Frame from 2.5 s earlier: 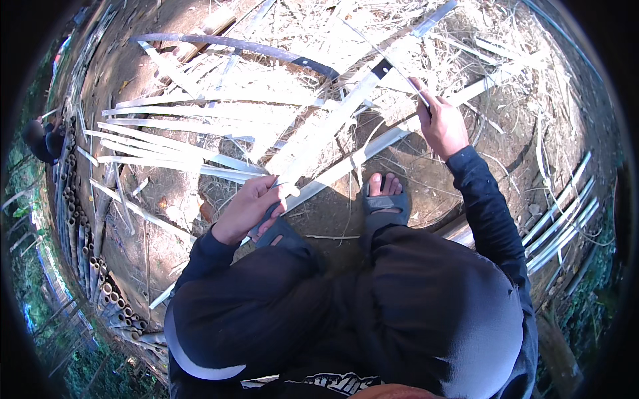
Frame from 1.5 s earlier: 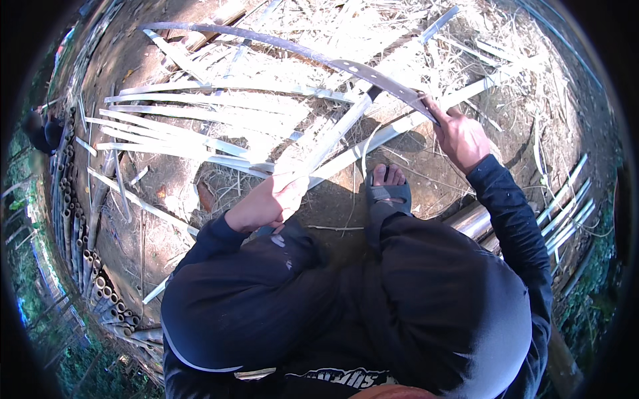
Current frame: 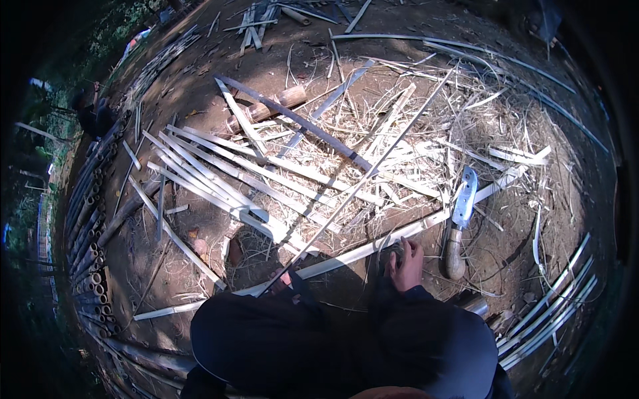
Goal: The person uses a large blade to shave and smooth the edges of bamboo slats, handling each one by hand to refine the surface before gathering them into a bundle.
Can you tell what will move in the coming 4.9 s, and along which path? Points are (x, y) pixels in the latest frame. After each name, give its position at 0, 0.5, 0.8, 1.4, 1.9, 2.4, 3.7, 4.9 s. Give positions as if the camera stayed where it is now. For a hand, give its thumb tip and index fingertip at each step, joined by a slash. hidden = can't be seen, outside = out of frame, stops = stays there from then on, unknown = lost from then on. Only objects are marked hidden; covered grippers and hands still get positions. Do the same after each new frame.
bamboo slat with dark node: (364, 180) (301, 164) (332, 172) (292, 146) (304, 172) stops
bamboo slat with dark skin: (324, 138) (324, 138) (324, 138) (324, 138) (324, 138) (324, 138) (321, 117) (172, 162)
left hand: (267, 300)/(261, 303) (274, 303)/(273, 312) (275, 303)/(274, 312) (279, 284)/(281, 295) (261, 94)/(250, 85) (302, 271)/(297, 278) (301, 269)/(297, 280) unknown
right hand: (396, 255)/(405, 239) (388, 265)/(397, 249) (389, 267)/(396, 252) (388, 266)/(394, 253) (391, 266)/(396, 255) (389, 244)/(391, 236) (366, 146)/(376, 145) (370, 230)/(380, 202)

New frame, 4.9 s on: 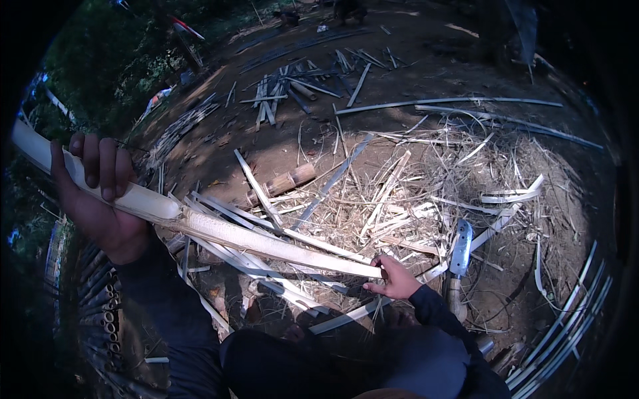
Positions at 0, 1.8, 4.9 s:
large blade with wooden handle: (460, 256) (409, 238) (393, 236)
bamboo slat with dark skin: (210, 227) (347, 179) hidden
left hand: (54, 152)/(77, 150) (277, 56)/(298, 96) unknown
right hand: (369, 286)/(377, 262) (413, 268)/(421, 260) (400, 262)/(408, 262)

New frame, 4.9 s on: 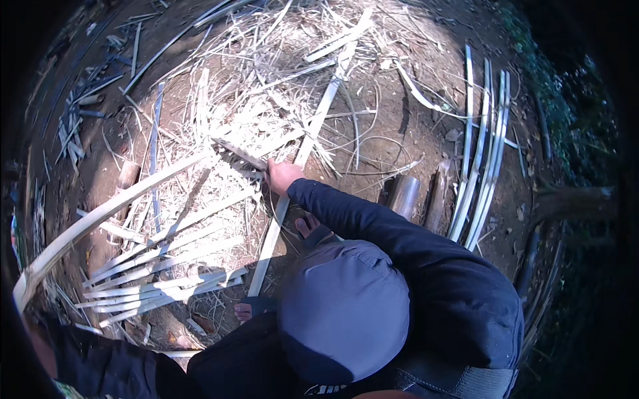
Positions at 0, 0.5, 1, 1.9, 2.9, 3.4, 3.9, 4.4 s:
large blade with wooden handle: (245, 157) (254, 171) (293, 174) hidden (272, 170) (224, 158) (138, 141) (182, 77)
bamboo slat with dark skin: hidden hidden hidden outside outside (96, 362) (92, 208) (117, 74)
right hand: (270, 173)/(278, 168) (280, 193)/(282, 182) (323, 200)/(326, 182) (239, 204)/(235, 186) (253, 167)/(258, 149) (303, 120)/(324, 111) (206, 188)/(193, 154) (235, 116)/(239, 102)

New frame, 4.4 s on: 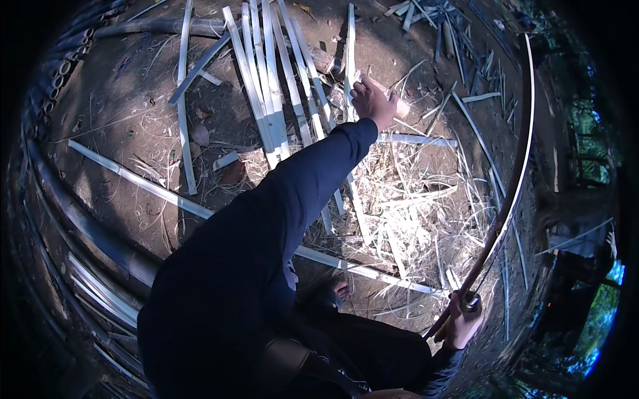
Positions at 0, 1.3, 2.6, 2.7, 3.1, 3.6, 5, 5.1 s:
large blade with wooden handle: (485, 261) (401, 164) hidden hidden (329, 165) (392, 228) (391, 262) (394, 265)
bamboo slat with dark skin: (509, 204) (373, 89) hidden hidden (291, 143) (366, 188) (395, 210) (398, 213)
bundle of bamboo slats: (280, 105) (270, 114) (281, 106) (281, 106) (281, 106) (281, 106) (310, 131) (313, 131)
left hand: (397, 96)/(371, 85) (282, 173)/(270, 161) (293, 351)/(294, 354) (291, 350)/(291, 353) (265, 357)/(265, 358) (216, 153)/(208, 159) (297, 106)/(298, 104) (292, 104)/(299, 106)
right hand: (456, 294)/(461, 294) (410, 210)/(418, 206) (327, 151)/(339, 143) (333, 155)/(341, 147) (354, 188)/(362, 178) (396, 266)/(404, 260) (377, 302)/(385, 301) (378, 304)/(388, 303)

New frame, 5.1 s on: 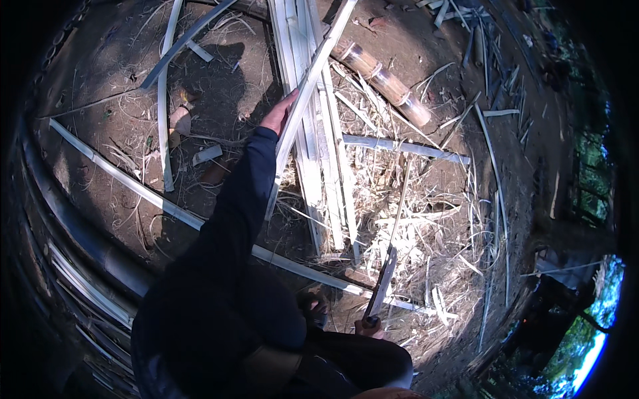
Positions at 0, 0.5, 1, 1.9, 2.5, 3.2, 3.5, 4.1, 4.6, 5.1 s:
large blade with wooden handle: (381, 286) (380, 292) (382, 278) (397, 259) (385, 256) (386, 246) stops
bamboo slat with dark skin: (395, 229) (398, 233) (395, 224) (394, 231) (397, 223) (393, 213) stops
bundle of bamboo slats: (318, 130) (335, 120) (330, 123) (311, 137) (311, 137) (311, 137) (311, 137) (311, 137) (307, 124) (291, 123)
pale bamboo slat: (163, 90) (163, 90) (163, 90) (163, 90) (163, 100) (207, 122) (237, 149) (250, 142) (256, 124) (266, 131)
bamboo slat with grey skin: (185, 38) (185, 38) (185, 38) (229, 65) (224, 107) (214, 110) (248, 134) (263, 131) (266, 112) hidden
left hand: (298, 94)/(306, 95) (329, 104)/(336, 105) (326, 107)/(325, 106) (229, 112)/(231, 128) (178, 107)/(164, 110) (237, 121)/(216, 118) (268, 182)/(248, 176) (232, 105)/(220, 112) (257, 84)/(256, 92) (289, 98)/(269, 94)
right hand: (359, 321)/(368, 321) (358, 326)/(370, 323) (362, 310)/(371, 311) (379, 290)/(394, 291) (373, 272)/(387, 275) (305, 215)/(319, 209) (284, 186)/(304, 174) (338, 157)/(367, 154) (325, 117)/(344, 121) (283, 133)/(315, 119)

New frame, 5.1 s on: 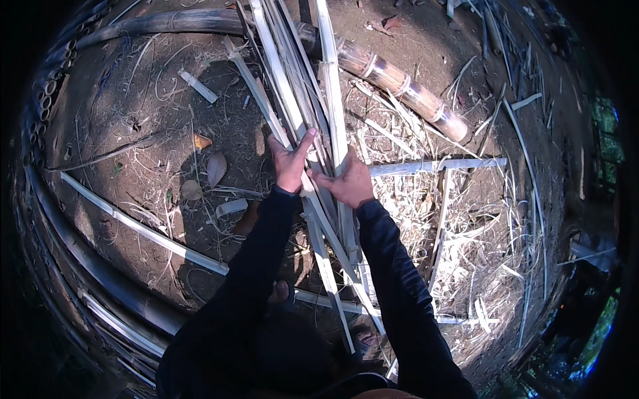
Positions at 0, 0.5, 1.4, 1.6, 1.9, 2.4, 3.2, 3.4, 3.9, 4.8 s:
bundle of bamboo slats: (319, 155) (299, 185) (132, 364) outside outside outside (248, 397) (240, 392) (247, 392) (247, 392)
left hand: (314, 131)/(290, 127) (295, 151)/(291, 143) unknown
right hand: (314, 175)/(346, 150) (291, 208)/(328, 167) unknown

